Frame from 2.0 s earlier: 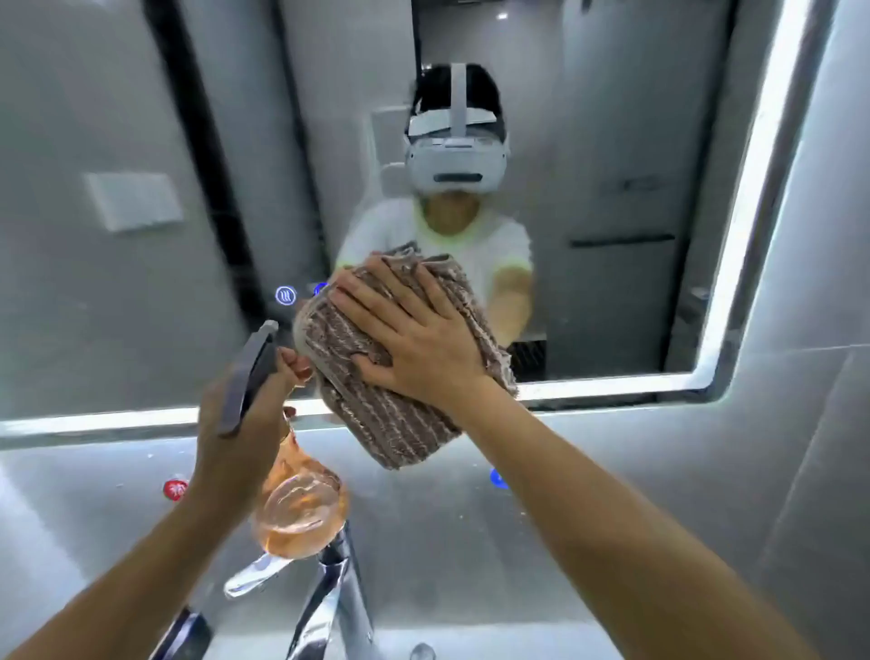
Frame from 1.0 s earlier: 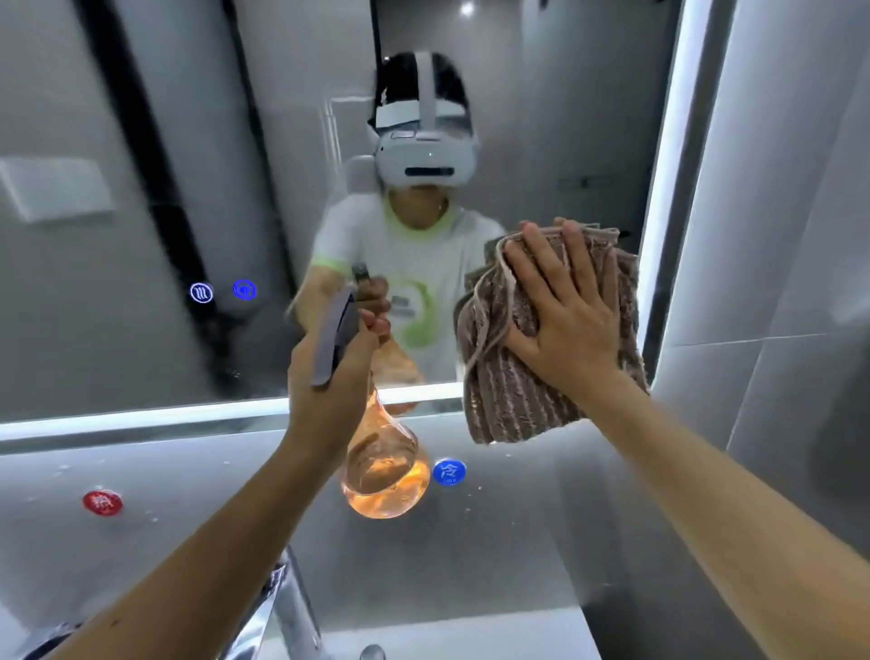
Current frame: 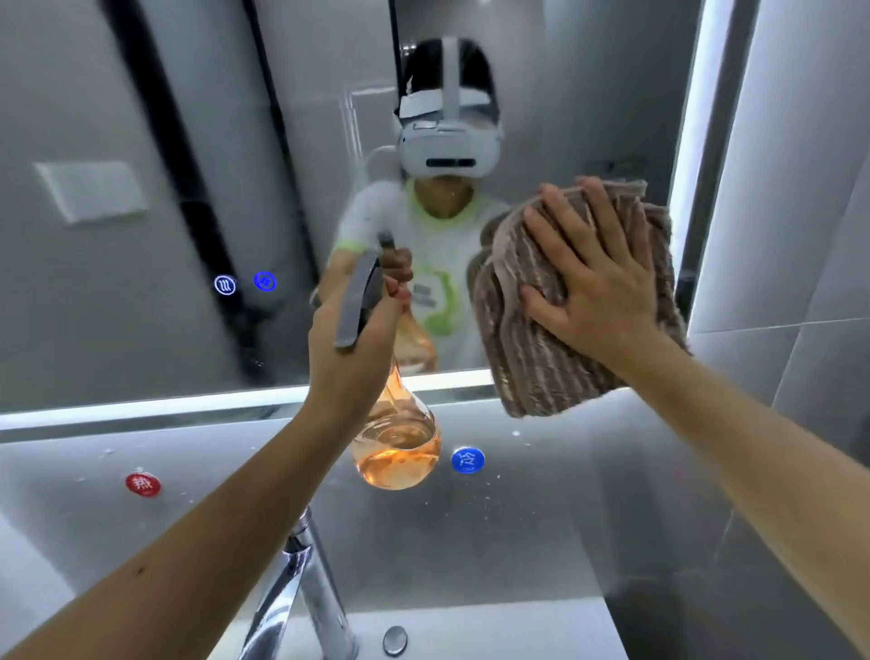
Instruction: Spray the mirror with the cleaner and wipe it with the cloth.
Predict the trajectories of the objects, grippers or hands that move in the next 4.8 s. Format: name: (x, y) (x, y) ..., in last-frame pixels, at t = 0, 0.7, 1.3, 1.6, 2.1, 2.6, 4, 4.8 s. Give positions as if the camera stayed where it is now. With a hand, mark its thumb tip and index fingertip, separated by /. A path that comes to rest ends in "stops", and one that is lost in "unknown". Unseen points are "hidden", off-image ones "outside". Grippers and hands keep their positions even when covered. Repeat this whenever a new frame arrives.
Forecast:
orange spray bottle: (390, 406) (373, 428) (66, 479) outside outside outside outside outside
brown striped cloth: (578, 299) (524, 340) (230, 338) (67, 360) outside outside outside (230, 241)
left hand: (392, 301)/(404, 290) (376, 331)/(384, 331) (55, 377)/(60, 399) outside outside outside outside outside
right hand: (520, 275)/(530, 203) (477, 312)/(486, 250) (181, 321)/(170, 250) (20, 344)/outside outside outside outside (153, 222)/(145, 133)

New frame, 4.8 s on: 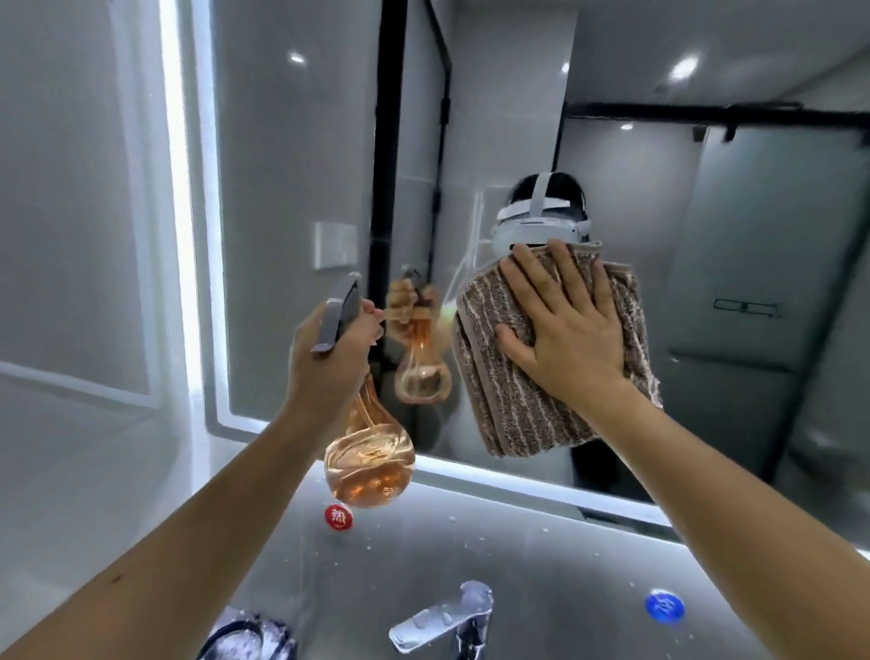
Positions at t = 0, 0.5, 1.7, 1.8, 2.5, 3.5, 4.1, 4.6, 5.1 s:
orange spray bottle: (363, 422) (152, 385) (221, 552) (287, 558) outside (380, 482) (152, 428) (346, 443) (804, 513)
brown striped cloth: (553, 351) (302, 266) (344, 416) (393, 419) outside (483, 366) (281, 311) (507, 310) outside
left hand: (371, 304)/(377, 319) (176, 279)/(181, 286) (246, 454)/(247, 446) (305, 455)/(307, 443) (825, 540)/(830, 518) (394, 382)/(396, 402) (182, 331)/(185, 337) (373, 327)/(370, 344) (838, 382)/(810, 390)
right hand: (498, 321)/(512, 255) (244, 248)/(247, 185) (299, 412)/(288, 360) (348, 411)/(337, 356) (827, 517)/(826, 448) (431, 344)/(432, 283) (234, 298)/(237, 244) (453, 285)/(459, 219) outside

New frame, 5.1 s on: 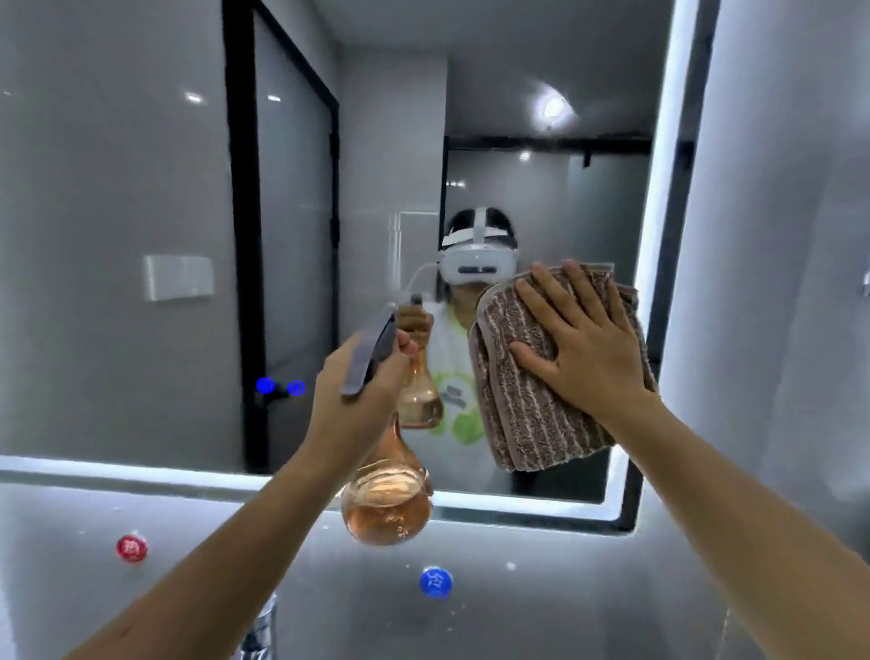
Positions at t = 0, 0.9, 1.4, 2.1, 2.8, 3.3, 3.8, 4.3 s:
orange spray bottle: (386, 463) (413, 296) (231, 308) outside (120, 274) (398, 260) (308, 187) (13, 199)
brown striped cloth: (561, 367) (535, 215) (321, 184) (2, 189) (284, 150) (564, 180) (501, 58) (169, 53)
left hand: (406, 353)/(409, 363) (433, 200)/(450, 196) (238, 196)/(238, 193) outside (134, 153)/(146, 177) (415, 130)/(430, 140) (333, 72)/(346, 68) (15, 83)/(22, 86)
right hand: (509, 337)/(525, 273) (492, 166)/(514, 79) (261, 138)/(267, 58) outside (223, 97)/(226, 14) (529, 121)/(564, 44) outside outside

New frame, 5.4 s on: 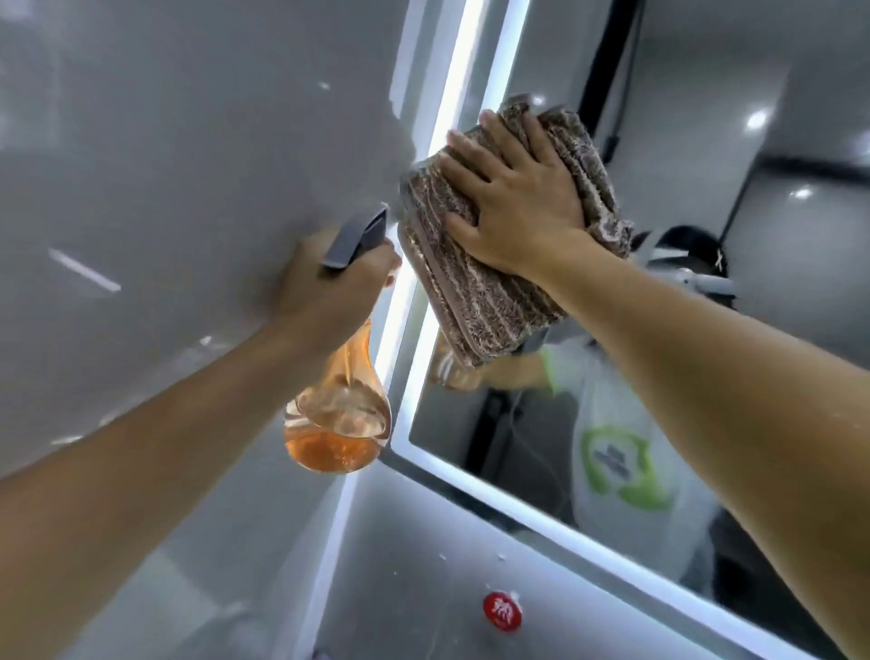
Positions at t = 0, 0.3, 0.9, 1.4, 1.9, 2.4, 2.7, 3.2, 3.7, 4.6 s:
orange spray bottle: (344, 374) (339, 516) (462, 630) outside hidden hidden hidden hidden hidden hidden
brown striped cloth: (508, 229) (465, 379) (603, 487) outside outside hidden hidden hidden hidden outside
left hand: (391, 248)/(394, 257) (380, 397)/(381, 399) (518, 457)/(524, 486) outside unknown
right hand: (436, 205)/(434, 138) (392, 364)/(393, 301) (525, 479)/(523, 398) outside outside unknown

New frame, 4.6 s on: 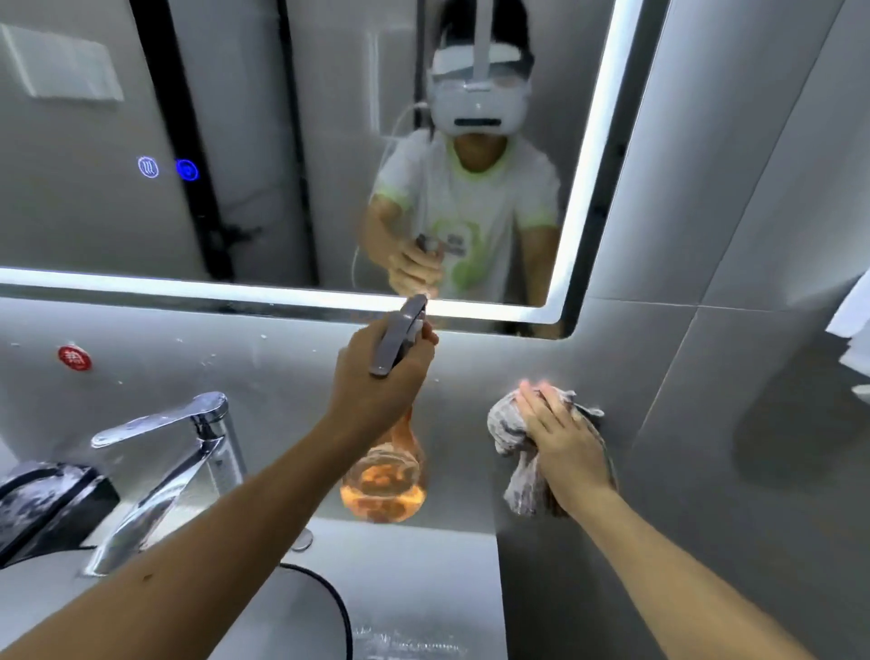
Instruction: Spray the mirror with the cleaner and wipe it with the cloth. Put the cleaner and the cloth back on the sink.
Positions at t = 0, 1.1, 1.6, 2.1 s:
orange spray bottle: (389, 446) outside hidden outside
brown striped cloth: (544, 449) outside outside outside
right hand: (541, 441)/(513, 393) outside/(545, 659) outside outside

